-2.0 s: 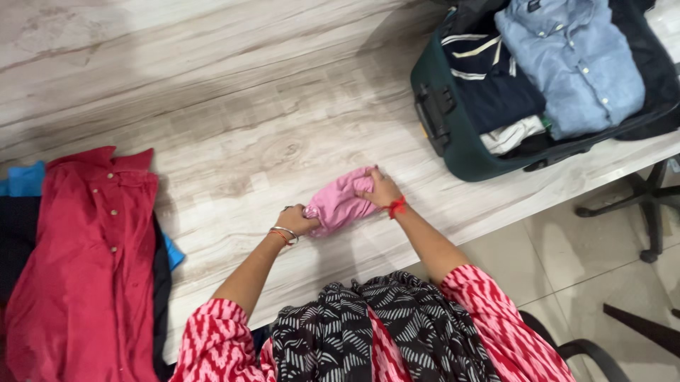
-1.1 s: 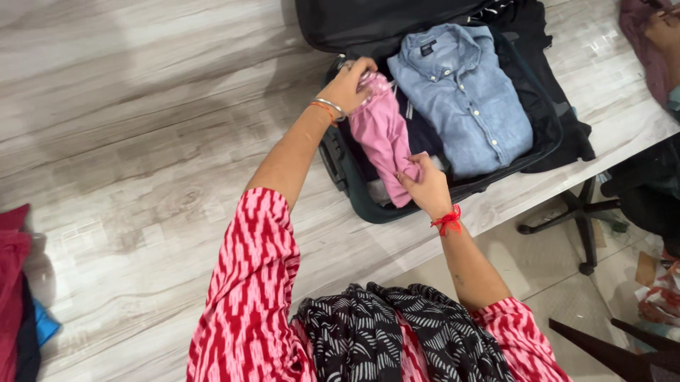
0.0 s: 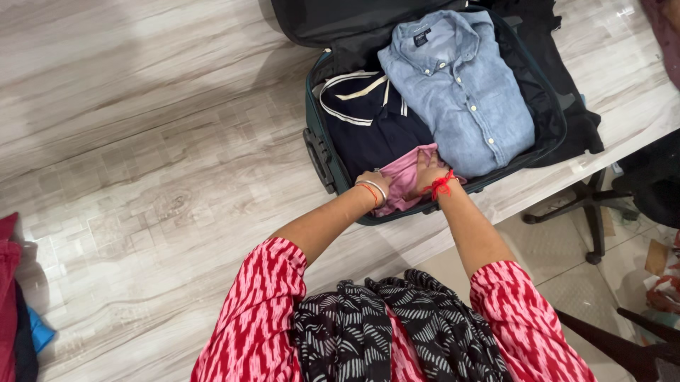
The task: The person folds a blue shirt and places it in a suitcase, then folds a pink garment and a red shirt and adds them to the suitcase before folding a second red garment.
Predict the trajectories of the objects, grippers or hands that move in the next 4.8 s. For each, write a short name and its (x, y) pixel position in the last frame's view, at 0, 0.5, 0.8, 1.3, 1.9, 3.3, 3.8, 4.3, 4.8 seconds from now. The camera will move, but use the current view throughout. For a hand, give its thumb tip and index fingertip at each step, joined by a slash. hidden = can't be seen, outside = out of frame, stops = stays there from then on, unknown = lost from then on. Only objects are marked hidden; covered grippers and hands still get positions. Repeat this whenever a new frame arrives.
pink folded garment: (405, 177) (405, 180) (414, 176) (423, 175) (438, 160) stops
red button-up shirt: (7, 292) (7, 292) (7, 292) (7, 292) (7, 292) (22, 346) (66, 333) (68, 329) (29, 361)
left hand: (380, 193)/(384, 183) (383, 189)/(388, 182) (396, 176)/(396, 178) (349, 171)/(349, 162) (196, 236)/(187, 223) (190, 237)/(179, 230) (217, 275)/(219, 270) (152, 243)/(91, 222) (31, 271)/outside
right hand: (402, 200)/(423, 147) (404, 202)/(422, 152) (411, 198)/(430, 147) (434, 167)/(447, 156) (291, 215)/(289, 194) (266, 251)/(279, 216) unknown

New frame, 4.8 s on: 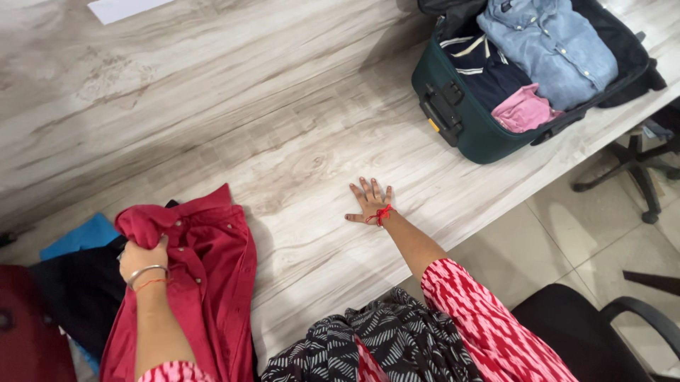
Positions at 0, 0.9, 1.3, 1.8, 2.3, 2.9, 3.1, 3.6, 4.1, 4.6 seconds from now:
red button-up shirt: (191, 295) (346, 262) (422, 230) (440, 276) (439, 301) (359, 205) (354, 198) stops
left hand: (164, 238)/(136, 253) (338, 177)/(341, 166) (357, 180)/(361, 179) (349, 268)/(339, 236) (318, 329)/(317, 270) (322, 188)/(315, 170) (331, 195)/(322, 176) (333, 198)/(321, 177) stops
right hand: (346, 219)/(352, 185) (367, 230)/(354, 212) (476, 164)/(464, 158) (509, 211)/(498, 195) (527, 227)/(503, 207) (404, 165)/(414, 148) (404, 165)/(411, 154) (401, 176)/(411, 157) (402, 177)/(410, 157) (400, 176)/(406, 161)

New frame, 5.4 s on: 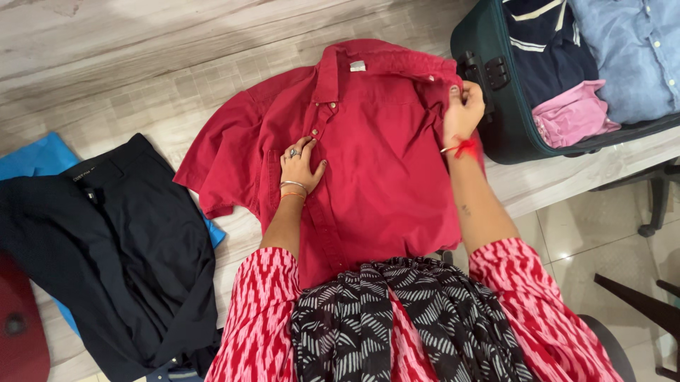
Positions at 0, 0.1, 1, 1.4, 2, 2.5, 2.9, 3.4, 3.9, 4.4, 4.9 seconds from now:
red button-up shirt: (353, 164) (352, 165) (349, 165) (347, 163) (352, 161) (353, 161) (356, 161) (359, 164) (351, 159) (349, 156) (342, 152)
left hand: (324, 163)/(313, 140) (325, 163)/(314, 140) (337, 132)/(328, 113) (326, 110)/(323, 103) (346, 138)/(343, 119) (352, 136)/(350, 125) (350, 132)/(347, 124) (349, 129)/(343, 127) (344, 131)/(338, 130) (345, 137)/(343, 130) (345, 138)/(344, 133)
right hand: (452, 87)/(455, 87) (422, 105)/(425, 103) (367, 152)/(368, 132) (369, 153)/(370, 133) (370, 151)/(371, 132) (372, 145)/(377, 132) (374, 142)/(375, 135) (375, 137)/(376, 132) (373, 130)/(374, 123) (382, 122)/(383, 119) (360, 135)/(360, 126)

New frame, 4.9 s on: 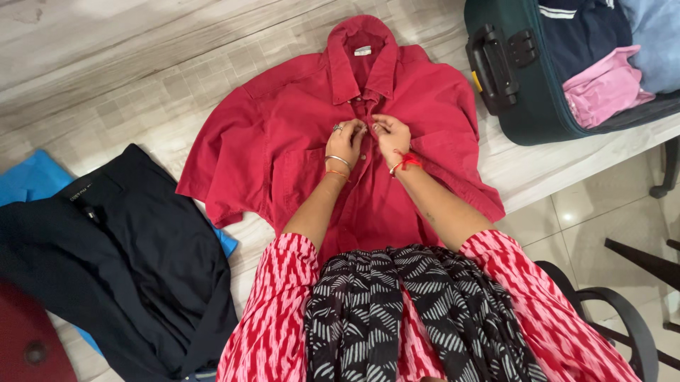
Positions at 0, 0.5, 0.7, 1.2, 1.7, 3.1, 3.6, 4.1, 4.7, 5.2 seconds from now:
left hand: (363, 130)/(361, 125) (365, 130)/(362, 126) (364, 129)/(361, 125) (365, 130)/(362, 126) (364, 131)/(362, 127) (361, 130)/(362, 124) (357, 131)/(355, 119) (356, 127)/(368, 110) (356, 126)/(358, 116) (357, 124)/(362, 113)

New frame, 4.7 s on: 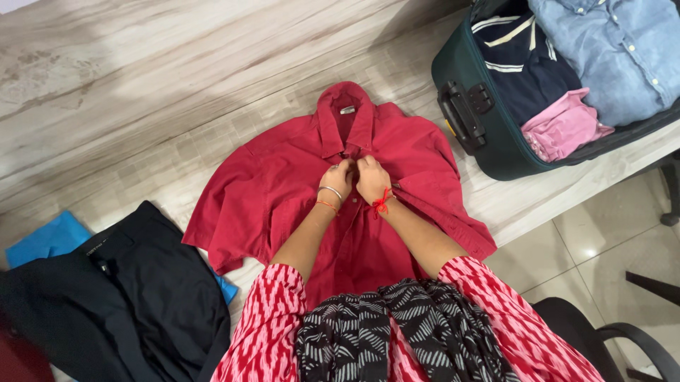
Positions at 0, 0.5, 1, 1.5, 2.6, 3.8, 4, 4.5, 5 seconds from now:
red button-up shirt: (353, 198) (351, 200) (354, 198) (351, 198) (374, 221) (365, 216) (362, 216) stops
left hand: (350, 172)/(351, 163) (351, 170)/(355, 160) (346, 188)/(356, 168) (354, 214)/(343, 201) (373, 257)/(369, 254) (371, 218)/(368, 215) (371, 218)/(367, 214) (368, 217)/(364, 213) (364, 211)/(362, 207)
right hand: (365, 174)/(361, 165) (361, 176)/(359, 170) (373, 179)/(374, 175) (398, 191)/(395, 181) (393, 248)/(396, 240) (379, 215)/(378, 209) (379, 214)/(378, 207) (378, 215)/(376, 208) (377, 210)/(371, 205)

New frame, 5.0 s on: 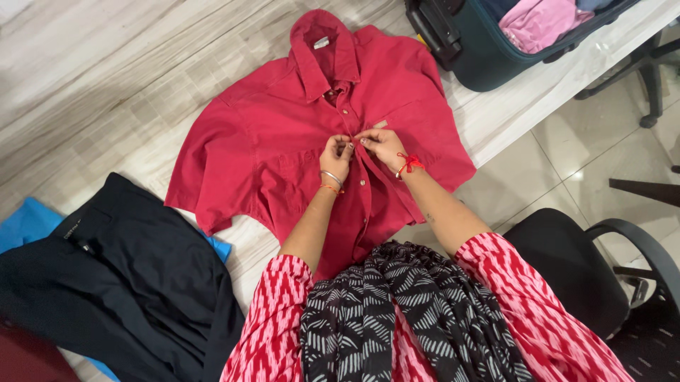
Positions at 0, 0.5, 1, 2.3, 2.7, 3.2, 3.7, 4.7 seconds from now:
red button-up shirt: (346, 145) (350, 151) (349, 155) (353, 152) (353, 152) (353, 152) (350, 127) (356, 156)
left hand: (351, 144)/(348, 140) (348, 145)/(349, 144) (351, 147)/(346, 148) (319, 136)/(314, 125) (311, 148)/(288, 120) (332, 175)/(309, 136) (325, 146)/(302, 111) (429, 256)/(433, 242)
right hand: (364, 141)/(357, 137) (358, 152)/(358, 142) (359, 151)/(356, 142) (370, 139)/(367, 134) (388, 141)/(395, 112) (384, 149)/(392, 115) (382, 124)/(389, 95) (379, 166)/(376, 145)

